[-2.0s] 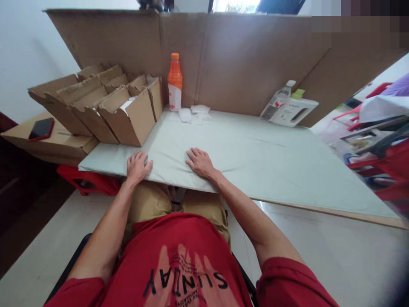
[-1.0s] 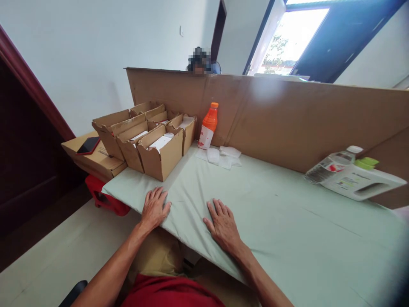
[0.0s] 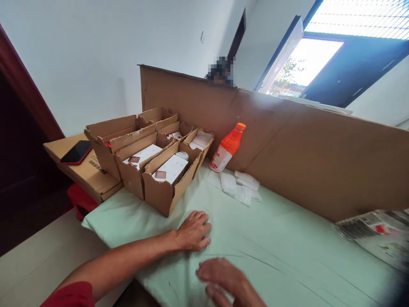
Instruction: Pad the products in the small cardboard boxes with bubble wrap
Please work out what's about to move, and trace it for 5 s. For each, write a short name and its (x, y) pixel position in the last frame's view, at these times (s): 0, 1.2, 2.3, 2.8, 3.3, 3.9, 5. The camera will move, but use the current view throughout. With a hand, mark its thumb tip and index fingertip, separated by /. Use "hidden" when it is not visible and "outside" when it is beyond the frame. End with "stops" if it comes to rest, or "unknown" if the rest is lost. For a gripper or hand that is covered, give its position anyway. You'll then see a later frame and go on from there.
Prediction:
bubble wrap piece: (182, 156) (236, 154) (255, 174) (255, 174) (255, 174) (255, 174) hidden
long bubble wrap piece: hidden hidden hidden hidden hidden (243, 165) (258, 150)
left hand: (208, 242)/(209, 233) (200, 225)/(210, 221) (170, 154)/(165, 152) unknown
right hand: (210, 269)/(198, 256) (247, 159)/(249, 162) (225, 188)/(220, 188) (224, 189)/(219, 188) (225, 190)/(220, 189) (240, 169)/(236, 163) (258, 148)/(253, 143)

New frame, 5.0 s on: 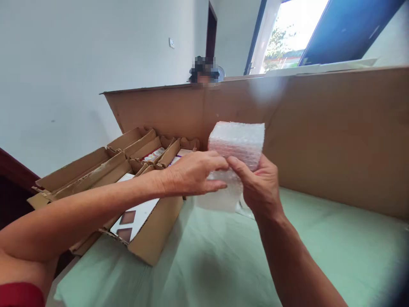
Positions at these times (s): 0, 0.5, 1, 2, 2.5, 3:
long bubble wrap piece: (230, 162) (247, 202) stops
left hand: (214, 170)/(217, 167) (163, 164)/(161, 162) unknown
right hand: (232, 156)/(229, 147) (263, 183)/(278, 176) (268, 182)/(274, 173) (237, 176)/(237, 172) (238, 179)/(237, 174) (237, 180)/(238, 173)

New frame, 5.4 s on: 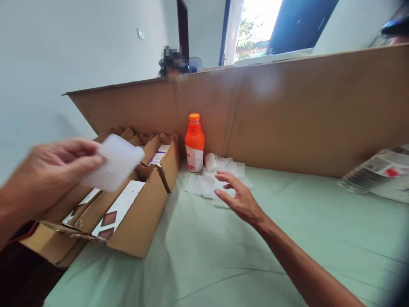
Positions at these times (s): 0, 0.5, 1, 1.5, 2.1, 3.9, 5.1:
small open cardboard box with white product: (125, 213) (125, 213) (125, 213) (125, 213) (125, 213) (125, 213) (252, 238)
bubble wrap strip: (114, 162) (243, 205) (300, 181) (249, 174) (225, 167) (230, 168) (230, 168)
left hand: (113, 167)/(113, 163) (223, 199)/(211, 189) (210, 211)/(205, 203) (198, 208)/(201, 201) (197, 208)/(201, 202) outside/(83, 273) (207, 255)/(191, 225)
right hand: (216, 189)/(213, 177) (233, 200)/(229, 183) (297, 178)/(289, 163) (251, 169)/(250, 162) (220, 171)/(219, 166) outside/(263, 298) (279, 201)/(269, 194)

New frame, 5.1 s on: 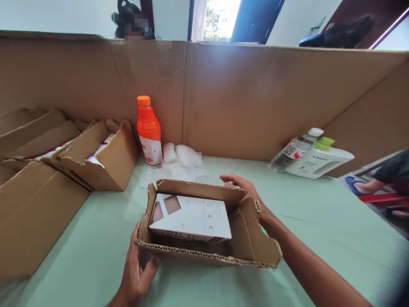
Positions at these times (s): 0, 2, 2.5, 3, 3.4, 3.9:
small open cardboard box with white product: (201, 223) (180, 221) (180, 221) (180, 221) (180, 221) (189, 189)
bubble wrap strip: (188, 156) (254, 220) (244, 292) (243, 282) (242, 290) (242, 290)
right hand: (225, 185)/(219, 179) (264, 223)/(258, 215) outside outside (258, 284)/(248, 253) (216, 213)/(214, 200)

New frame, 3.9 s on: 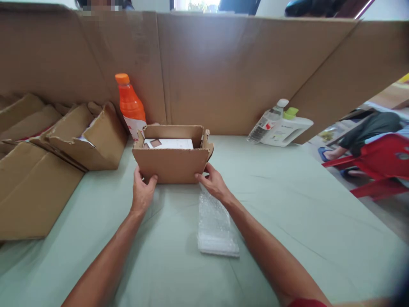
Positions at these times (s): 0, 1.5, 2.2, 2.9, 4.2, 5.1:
bubble wrap strip: (216, 223) (194, 254) (178, 234) (176, 260) (177, 251) (175, 256)
left hand: (155, 175)/(145, 163) (178, 251)/(169, 220) (173, 283)/(176, 259) outside/(167, 264) (163, 285)/(167, 264) (159, 296)/(167, 272)
right hand: (197, 175)/(196, 166) (208, 232)/(208, 229) (193, 242)/(188, 229) outside (192, 306)/(185, 293) (188, 292)/(182, 279)

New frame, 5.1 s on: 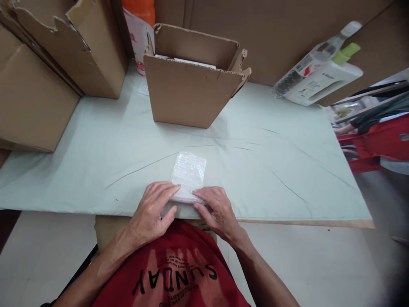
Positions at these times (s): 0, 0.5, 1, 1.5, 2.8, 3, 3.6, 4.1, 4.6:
small open cardboard box with white product: (190, 80) (190, 80) (190, 80) (190, 80) (210, 146) (213, 147) (210, 147) (253, 138) (232, 148)
bubble wrap strip: (188, 177) (189, 172) (187, 188) (217, 174) (251, 138) (250, 138) (247, 140) (309, 136) (285, 161)
left hand: (173, 201)/(181, 186) (173, 180)/(168, 165) (180, 186)/(177, 171) (185, 82)/(200, 60) (208, 167)/(212, 172) (206, 170)/(213, 174) (158, 175)/(150, 146) (205, 157)/(201, 133) (197, 159)/(187, 160)
right hand: (195, 202)/(191, 194) (194, 189)/(189, 180) (195, 197)/(196, 178) (226, 175)/(220, 174) (261, 136)/(251, 134) (244, 139)/(238, 135) (300, 168)/(300, 152) (263, 165)/(267, 162) (250, 185)/(271, 166)

